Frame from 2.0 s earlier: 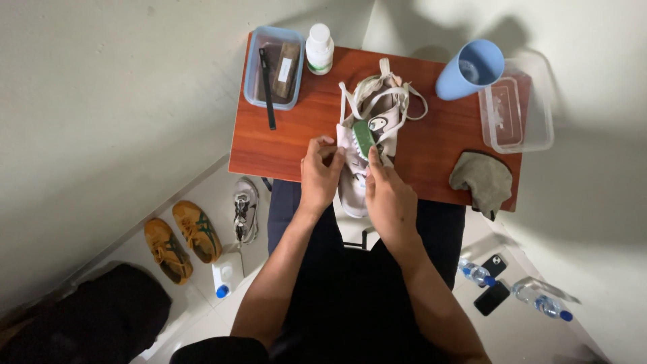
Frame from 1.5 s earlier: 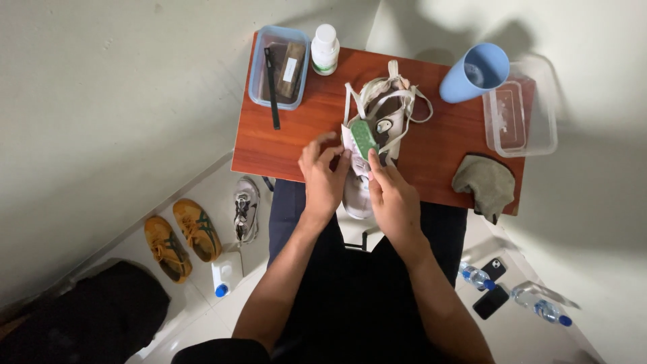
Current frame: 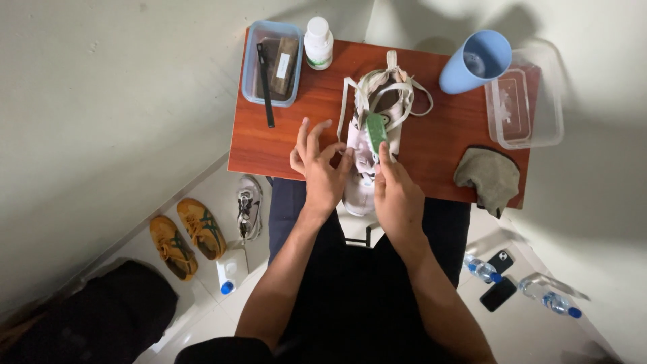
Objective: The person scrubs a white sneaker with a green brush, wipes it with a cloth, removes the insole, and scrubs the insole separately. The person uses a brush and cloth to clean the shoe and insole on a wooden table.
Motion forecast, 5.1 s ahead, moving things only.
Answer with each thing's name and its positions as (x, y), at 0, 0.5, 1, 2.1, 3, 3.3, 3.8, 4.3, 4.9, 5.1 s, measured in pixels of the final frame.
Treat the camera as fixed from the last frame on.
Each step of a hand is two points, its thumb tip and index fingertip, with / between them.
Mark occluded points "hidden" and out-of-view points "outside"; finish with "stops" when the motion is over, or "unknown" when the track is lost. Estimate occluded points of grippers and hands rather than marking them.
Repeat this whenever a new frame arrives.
green scrub brush: (378, 135) (373, 134) (412, 154) (425, 121) (388, 139) (386, 141) (374, 153) (373, 156) (381, 153) (372, 158)
left hand: (351, 149)/(347, 152) (352, 149)/(347, 154) (364, 159)/(369, 148) (368, 145)/(356, 131) (347, 143)/(340, 126) (342, 153)/(347, 128) (348, 161)/(341, 130) (357, 166)/(334, 128) (358, 162)/(344, 123) (358, 165)/(346, 126)
right hand: (380, 170)/(381, 143) (376, 164)/(380, 138) (407, 182)/(419, 155) (404, 148)/(403, 153) (396, 159)/(408, 148) (392, 162)/(402, 147) (380, 174)/(390, 156) (380, 176)/(391, 159) (387, 175)/(396, 156) (379, 178)/(389, 160)

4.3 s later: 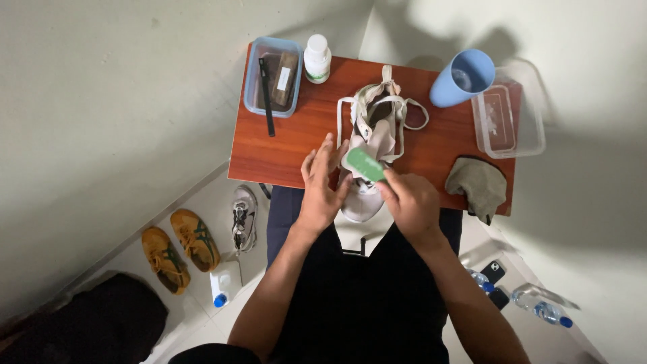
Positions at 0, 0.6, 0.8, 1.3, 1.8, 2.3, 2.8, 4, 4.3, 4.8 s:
green scrub brush: (368, 167) (375, 164) (367, 168) (378, 158) (364, 171) (380, 159) (371, 159) (380, 153) (375, 157) (374, 163)
left hand: (352, 176)/(331, 140) (353, 172)/(340, 135) (354, 175)/(342, 137) (353, 172)/(342, 138) (354, 172)/(344, 137) (353, 173)/(345, 139) (352, 174)/(344, 138) (355, 167)/(343, 133) stops
right hand: (375, 185)/(385, 169) (381, 185)/(390, 167) (373, 187)/(383, 171) (384, 180)/(393, 162) (373, 193)/(379, 172) (386, 182)/(394, 161) (378, 181)/(385, 160) (390, 178)/(394, 158) (386, 181)/(390, 158) (381, 183)/(387, 165)

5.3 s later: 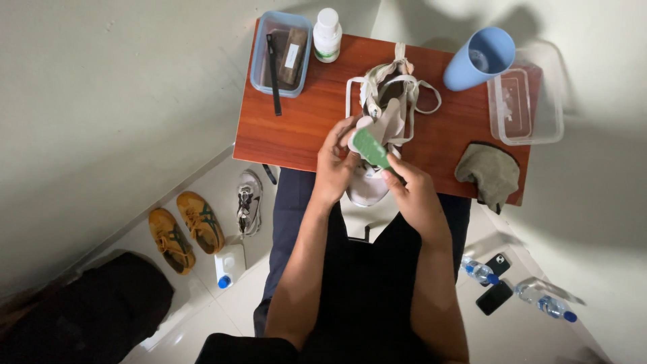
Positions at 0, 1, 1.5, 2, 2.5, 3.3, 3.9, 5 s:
green scrub brush: (373, 151) (389, 130) (392, 131) (390, 136) (393, 140) (395, 142) (382, 152) (380, 148)
white sneaker with loose laces: (381, 133) (383, 132) (384, 130) (383, 131) (382, 131) (381, 131) (383, 137) (372, 146)
left hand: (359, 149)/(352, 115) (365, 143)/(360, 115) (364, 144)/(355, 114) (355, 142)/(351, 115) (354, 138)/(356, 120) (347, 136)/(351, 121) (353, 141)/(355, 124) (348, 146)/(354, 128)
right hand: (381, 170)/(386, 151) (393, 156)/(403, 136) (396, 157)/(406, 137) (395, 159)/(404, 141) (399, 163)/(406, 143) (401, 166)/(408, 145) (393, 175)/(398, 153) (387, 172)/(392, 153)

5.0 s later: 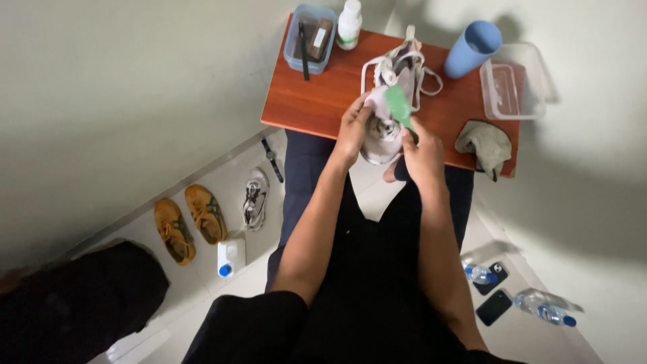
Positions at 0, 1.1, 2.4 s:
green scrub brush: (399, 108) (384, 119) (396, 103)
left hand: (372, 100)/(378, 88) (365, 99)/(370, 86) (359, 102)/(367, 92)
right hand: (405, 129)/(409, 115) (390, 137)/(393, 124) (402, 124)/(404, 112)

